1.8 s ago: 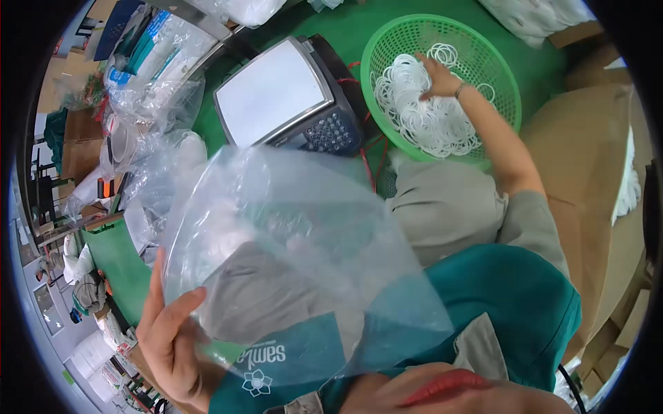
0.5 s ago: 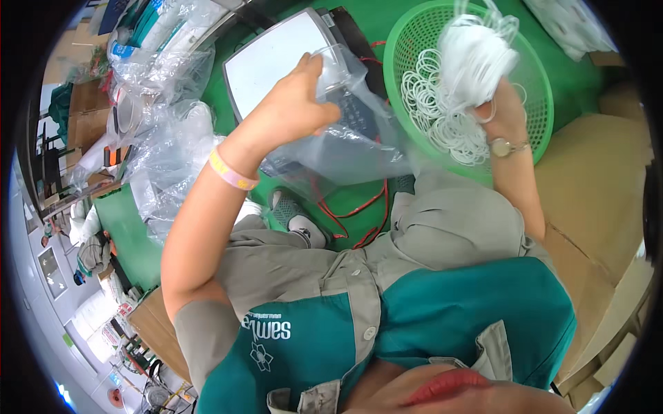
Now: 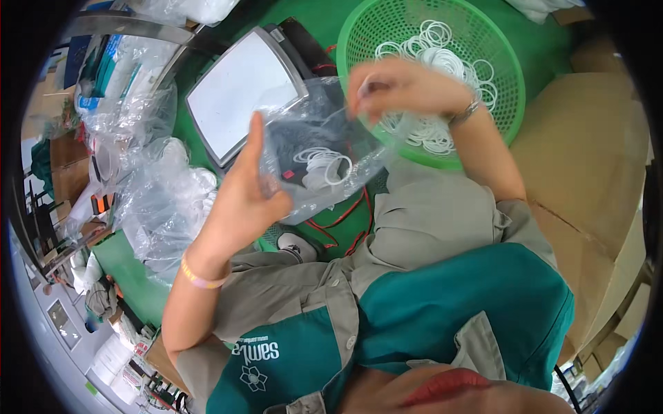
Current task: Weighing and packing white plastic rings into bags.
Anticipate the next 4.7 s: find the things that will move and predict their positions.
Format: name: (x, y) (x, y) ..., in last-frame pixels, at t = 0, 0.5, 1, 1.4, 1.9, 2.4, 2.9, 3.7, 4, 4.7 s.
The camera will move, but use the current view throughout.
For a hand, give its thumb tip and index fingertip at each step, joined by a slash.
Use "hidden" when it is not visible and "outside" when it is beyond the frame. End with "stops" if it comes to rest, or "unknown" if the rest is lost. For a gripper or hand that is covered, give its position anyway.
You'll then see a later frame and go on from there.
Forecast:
clear plastic bag: (321, 155) (298, 154) (298, 171) (295, 153) (312, 160) (301, 158) (297, 163) (292, 160) (274, 187) (283, 150)
bunch of white plastic rings: (324, 168) (316, 163) (316, 173) (298, 181) hidden hidden hidden hidden hidden hidden
bunch of white plastic rings: hidden (437, 78) (414, 113) (462, 52) (319, 170) (313, 157) (306, 170) hidden hidden hidden
bunch of white plastic rings: hidden hidden hidden hidden hidden (432, 100) (421, 104) (432, 75) (300, 154) (298, 150)
left hand: (279, 197)/(259, 120) (244, 218)/(230, 148) (229, 217)/(242, 168) (242, 205)/(245, 144) (272, 212)/(260, 128) (241, 213)/(224, 137) (237, 213)/(224, 138) (284, 192)/(259, 115) (326, 227)/(327, 129) (219, 215)/(207, 136)
right hand: (371, 107)/(364, 103) (438, 95)/(446, 59) (425, 133)/(423, 103) (457, 58)/(462, 38) (355, 181)/(325, 157) (434, 108)/(455, 75) (444, 111)/(443, 90) (426, 79)/(405, 48) (341, 159)/(324, 147) (415, 60)/(429, 29)

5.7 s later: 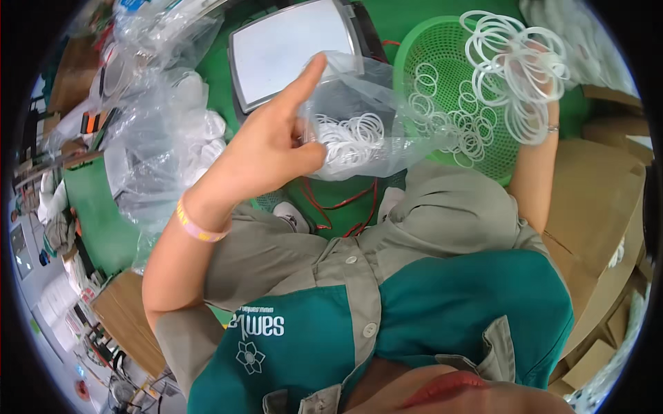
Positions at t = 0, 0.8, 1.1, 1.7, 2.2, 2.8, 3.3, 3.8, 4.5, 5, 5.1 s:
clear plastic bag: (357, 124) (335, 121) (336, 119) (321, 69) (264, 30) (267, 58) (260, 60) (240, 47) (231, 53) (252, 77) (253, 78)
bunch of white plastic rings: (513, 72) (352, 121) (352, 118) hidden hidden hidden hidden hidden hidden hidden hidden
small bunch of white plastic rings: hidden hidden (457, 137) (455, 138) (459, 130) (470, 126) (475, 126) outside hidden hidden hidden
small bunch of white plastic rings: hidden hidden hidden hidden hidden hidden hidden hidden (236, 18) (455, 10) (460, 64)
left hand: (316, 151)/(321, 65) (253, 159)/(251, 72) (252, 147)/(246, 70) unknown
right hand: (525, 56)/(510, 46) (425, 84)/(423, 63) (455, 117)/(472, 102) (464, 131)/(459, 124) (466, 124)/(461, 113) (471, 121)/(472, 118) (475, 120)/(476, 112) outside outside outside (462, 50)/(456, 43)

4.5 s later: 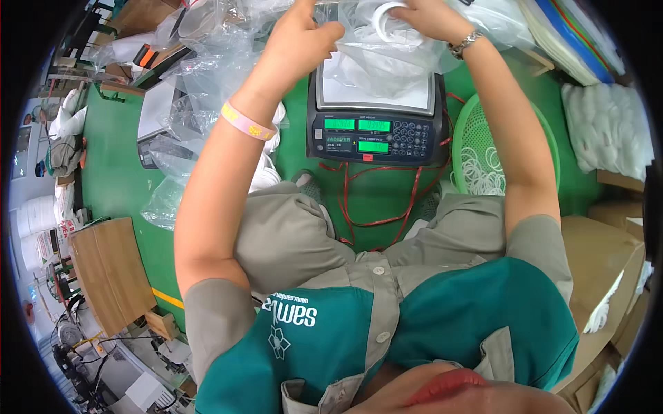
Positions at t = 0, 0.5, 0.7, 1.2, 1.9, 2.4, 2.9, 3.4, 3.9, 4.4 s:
clear plastic bag: (378, 47) (384, 74) (383, 75) (382, 76) (383, 52) (396, 60) (393, 72) (391, 76) (391, 66) (380, 59)
small bunch of white plastic rings: (394, 23) (535, 92) (516, 132) (513, 152) (489, 149) (489, 149) hidden hidden hidden hidden
few white plastic rings: hidden hidden hidden hidden hidden hidden hidden (481, 193) (512, 136) hidden
left hand: (336, 30)/outside outside (275, 0)/outside outside (318, 32)/outside (339, 8)/outside outside outside outside (301, 0)/outside
right hand: (391, 11)/(393, 1) (545, 81)/(537, 73) (516, 121)/(512, 114) (512, 144)/(511, 138) (534, 35)/(521, 32) (504, 75)/(502, 73) (479, 178)/(480, 169) (481, 191)/(485, 182) (506, 141)/(506, 139) (414, 14)/(410, 8)

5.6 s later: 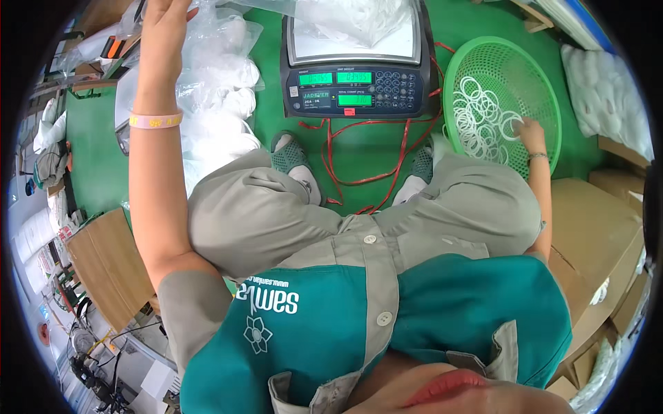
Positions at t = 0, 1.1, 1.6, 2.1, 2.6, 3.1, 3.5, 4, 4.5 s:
clear plastic bag: (352, 19) outside (348, 17) (351, 21) (344, 12) (344, 61) (300, 275) (365, 190) (340, 188)
left hand: outside outside outside outside outside (116, 49)/(141, 8) unknown
right hand: (515, 122)/(515, 123) outside unknown

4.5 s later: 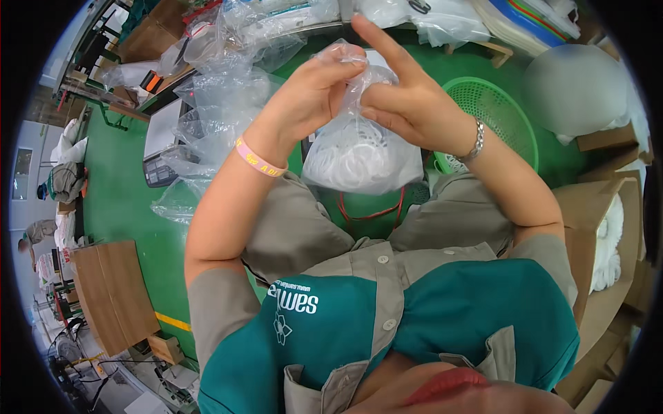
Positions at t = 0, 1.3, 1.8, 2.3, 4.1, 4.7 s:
clear plastic bag: (360, 145) (361, 144) (385, 130) (330, 130) hidden hidden
clear bag of white rings: hidden hidden hidden hidden (190, 207) (225, 143)
left hand: (360, 59)/(366, 56) (362, 84)/(339, 83) (345, 103)/(338, 56) (307, 60)/(310, 39) (149, 186)/(152, 191) (148, 149)/(138, 158)
right hand: (373, 100)/(376, 91) (391, 53)/(387, 76) (382, 65)/(360, 57) (326, 119)/(326, 49) (297, 117)/(280, 110) (349, 105)/(344, 92)

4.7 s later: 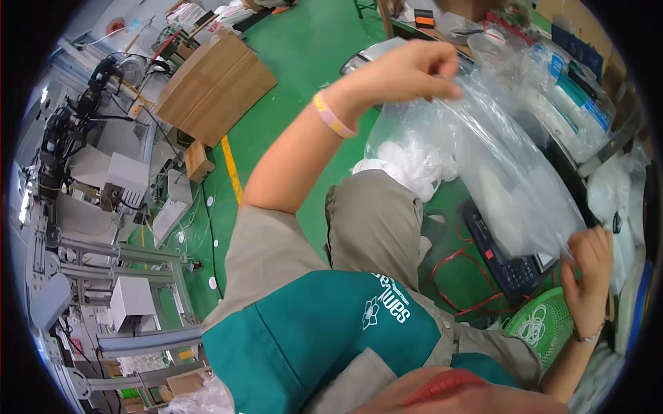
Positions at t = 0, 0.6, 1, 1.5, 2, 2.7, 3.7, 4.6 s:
clear bag of white rings: (513, 181) (551, 237) (516, 265) (500, 297) (504, 269) (509, 293) (501, 271) (469, 290)
left hand: (463, 90)/(447, 79) (503, 127)/(533, 155) (549, 279)/(577, 239) (536, 287)/(533, 281) (544, 238)/(539, 238) (533, 260)/(534, 250) (539, 276)/(546, 270) (429, 139)/(432, 128)
right hand: (565, 263)/(574, 258) (635, 275)/(635, 248) (561, 262)/(567, 254) (537, 262)/(532, 257) (539, 262)/(541, 262) (556, 261)/(529, 273) (509, 285)/(522, 249) (500, 275)/(501, 257)

